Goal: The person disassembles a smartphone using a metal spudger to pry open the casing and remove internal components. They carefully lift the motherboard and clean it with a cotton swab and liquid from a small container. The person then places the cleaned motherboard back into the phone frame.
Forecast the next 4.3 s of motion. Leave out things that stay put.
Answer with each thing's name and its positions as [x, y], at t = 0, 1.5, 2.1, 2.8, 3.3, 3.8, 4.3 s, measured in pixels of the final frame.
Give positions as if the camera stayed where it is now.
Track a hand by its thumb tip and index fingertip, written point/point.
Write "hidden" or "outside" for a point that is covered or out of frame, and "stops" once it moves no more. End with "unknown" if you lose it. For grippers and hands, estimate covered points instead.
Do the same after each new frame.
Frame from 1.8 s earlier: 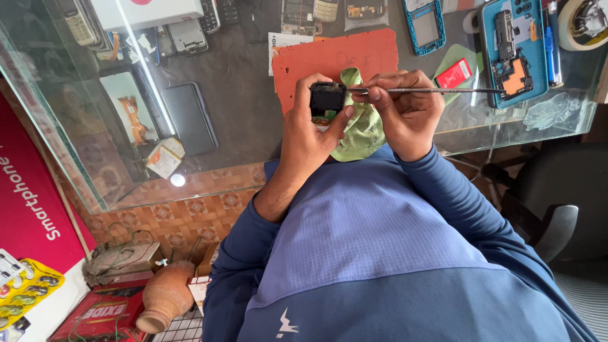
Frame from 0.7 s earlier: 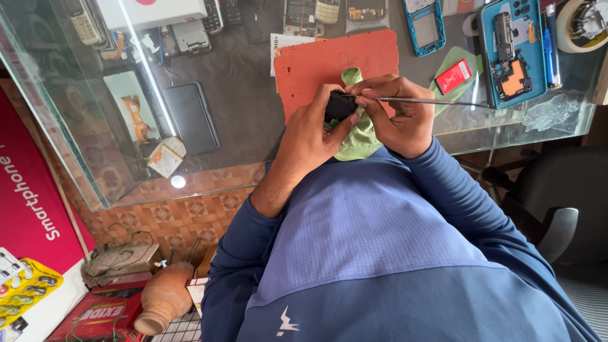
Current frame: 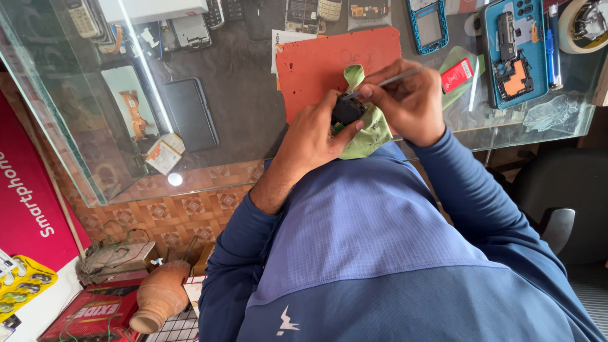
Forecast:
black phone frame: [347, 111] [348, 123] [328, 106] [311, 95] [317, 102] [322, 102] [325, 106]
metal spudger: [385, 82] [397, 66] [335, 87] [370, 14] [384, 69] [404, 75] [395, 69]
small black plastic cover: [346, 111] [346, 116] [331, 93] [345, 45] [348, 40] stops
phone motherboard with screen: hidden hidden [324, 119] [308, 116] [319, 126] [326, 119] [330, 149]
left hand: [363, 124]/[343, 104] [363, 133]/[345, 114] [353, 120]/[330, 76] [318, 110]/[308, 64] [339, 104]/[320, 73] [348, 104]/[325, 76] [348, 106]/[332, 77]
right hand: [367, 90]/[372, 84] [365, 90]/[367, 87] [356, 92]/[337, 70] [347, 47]/[364, 36] [377, 69]/[370, 64] [367, 80]/[370, 82] [370, 79]/[370, 80]

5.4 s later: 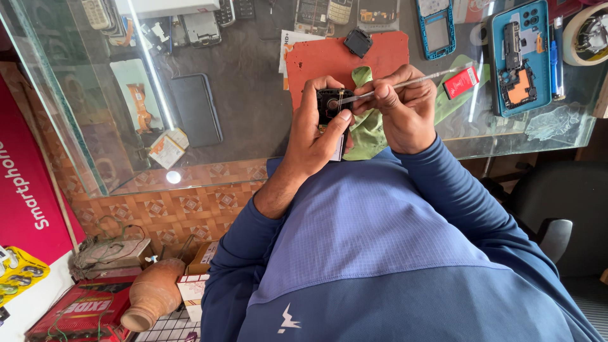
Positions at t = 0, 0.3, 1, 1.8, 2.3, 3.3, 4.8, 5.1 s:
black phone frame: [334, 110] [335, 111] [342, 119] [316, 94] [311, 100] [315, 105] [344, 104] [343, 108]
metal spudger: [399, 85] [428, 71] [436, 63] [373, 95] [370, 86] [387, 90] [393, 66] [383, 82]
phone motherboard with screen: [337, 147] [337, 149] [329, 138] hidden hidden [320, 126] [329, 134] hidden
left hand: [346, 110]/[339, 88] [348, 113]/[343, 90] [360, 125]/[351, 105] [323, 105]/[305, 57] [324, 108]/[297, 56] [327, 111]/[314, 65] [359, 111]/[347, 104] [354, 109]/[342, 108]
right hand: [384, 87]/[383, 87] [402, 76]/[403, 77] [395, 79]/[407, 78] [355, 91]/[363, 90] [347, 81]/[353, 84] [357, 87]/[369, 89] [363, 92]/[371, 103] [357, 98]/[366, 103]

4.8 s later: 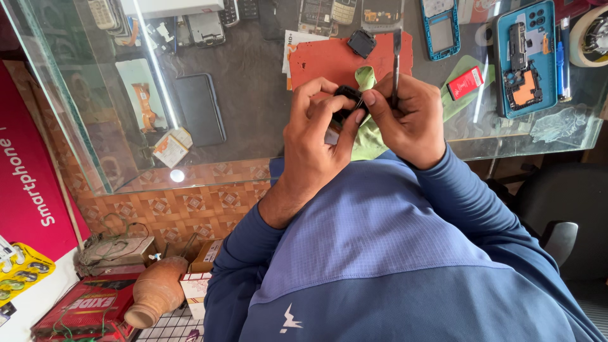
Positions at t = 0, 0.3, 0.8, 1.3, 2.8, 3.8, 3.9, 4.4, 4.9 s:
black phone frame: [347, 105] [346, 109] [345, 109] [347, 110] [356, 121] [354, 117] [353, 119] [335, 103] [338, 116]
metal spudger: [396, 66] [387, 83] [394, 98] [399, 97] [488, 124] [451, 64] [451, 72] [477, 65] [367, 136]
phone motherboard with screen: [332, 135] hidden hidden hidden [339, 143] [338, 138] [335, 138] [338, 124] [337, 133]
left hand: [362, 112]/[350, 104] [356, 110]/[344, 109] [360, 112]/[349, 113] [357, 114]/[348, 116] [366, 124]/[368, 108] [362, 121]/[369, 110] [360, 120]/[369, 108] [310, 84]/[350, 81] [302, 91]/[346, 83]
right hand: [367, 92]/[374, 104] [360, 99]/[368, 104] [365, 98]/[366, 99] [365, 101]/[369, 103] [427, 122]/[429, 108] [403, 81]/[401, 81] [396, 92]/[395, 88] [447, 76]/[430, 76] [359, 126]/[356, 115]

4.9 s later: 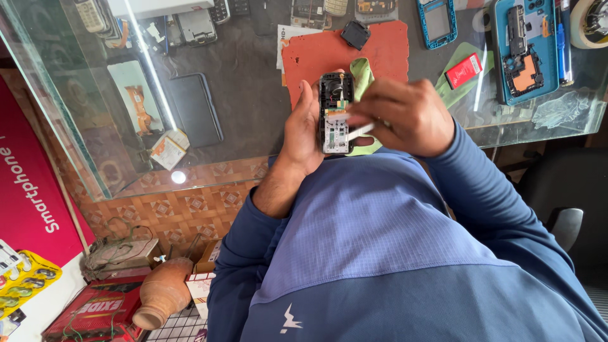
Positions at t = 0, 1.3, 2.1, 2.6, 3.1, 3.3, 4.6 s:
black phone frame: [335, 110] [313, 96] [320, 82] [318, 118] [330, 114] [331, 111] [337, 103]
metal spudger: [366, 129] [415, 89] [387, 56] [413, 45] [440, 50] [442, 78] [418, 80]
phone motherboard with screen: [335, 127] [315, 100] [323, 83] [317, 107] [328, 112] [330, 109] [334, 100]
left hand: [298, 87]/[342, 76] [335, 99]/[313, 77] [245, 110]/[315, 70] [289, 101]/[353, 83] [338, 105]/[333, 83] [358, 116]/[329, 77] [363, 112]/[335, 74]
right hand: [357, 119]/[353, 109] [372, 104]/[382, 96] [363, 84]/[362, 89] [434, 58]/[386, 75] [423, 68]/[405, 67] [417, 89]/[405, 83] [385, 91]/[401, 79]

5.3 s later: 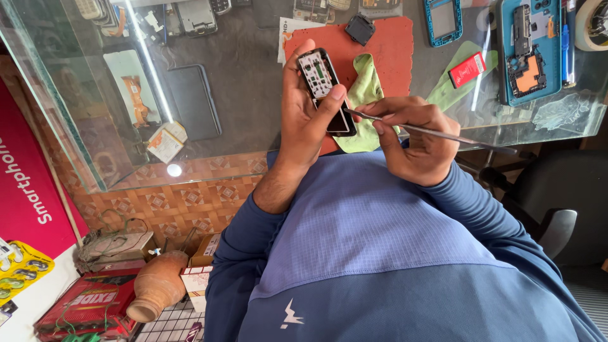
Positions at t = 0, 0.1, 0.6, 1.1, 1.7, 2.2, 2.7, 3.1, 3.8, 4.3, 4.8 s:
black phone frame: [327, 93] [325, 91] [324, 93] [354, 106] [357, 106] [358, 134] [367, 156] [372, 157] [373, 157] [367, 161] [356, 144]
metal spudger: [427, 131] [420, 139] [465, 122] [391, 128] [412, 126] [452, 113] [496, 121] [505, 128] [508, 134] [503, 140] [500, 139]
phone motherboard with screen: [324, 92] [321, 89] [316, 97] [359, 101] [360, 104] [367, 123] [376, 147] [378, 147] [378, 147] [370, 149] [379, 135]
left hand: [339, 93]/[311, 44] [339, 87]/[308, 45] [333, 100]/[300, 46] [362, 112]/[350, 87] [371, 121]/[363, 65] [344, 143]/[345, 89] [354, 174]/[341, 100] [352, 177]/[342, 98] [357, 176]/[343, 109] [354, 176]/[338, 110] [345, 168]/[338, 93]
right hand: [379, 120]/[392, 112] [372, 123]/[383, 119] [411, 112]/[412, 109] [343, 141]/[379, 96] [366, 130]/[384, 91] [391, 140]/[394, 99] [415, 155]/[415, 107] [415, 153]/[418, 110] [416, 156]/[416, 112] [417, 164]/[415, 117] [409, 155]/[405, 102]

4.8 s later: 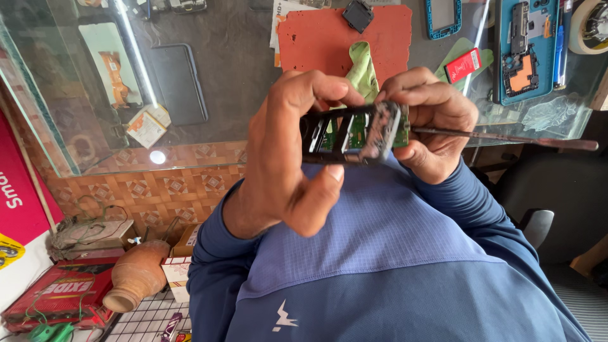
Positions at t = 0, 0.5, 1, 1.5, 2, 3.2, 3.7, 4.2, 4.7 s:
black phone frame: [350, 134] [338, 93] [331, 92] [337, 100] [347, 116] [348, 184] [356, 108] [353, 141] [354, 146]
metal spudger: [494, 137] [405, 132] [346, 129] [356, 154] [341, 176] [354, 214] [361, 136] [517, 112] [471, 154]
phone motherboard with screen: [372, 127] [358, 105] [332, 88] [344, 91] [357, 102] [385, 132] [368, 147] [350, 162] [353, 178]
left hand: [337, 159]/[333, 78] [329, 78]/[346, 58] [300, 51]/[329, 32] [299, 55]/[351, 50] [303, 56]/[378, 69] [355, 102]/[407, 135] [340, 126]/[369, 91] [351, 119]/[366, 108] [370, 136]/[372, 116]
right hand: [402, 150]/[400, 94] [362, 86]/[379, 53] [350, 144]/[350, 107] [358, 128]/[350, 105] [349, 157]/[341, 143] [358, 191]/[350, 172] [361, 104]/[378, 105] [452, 115]/[450, 100] [437, 150]/[452, 134]

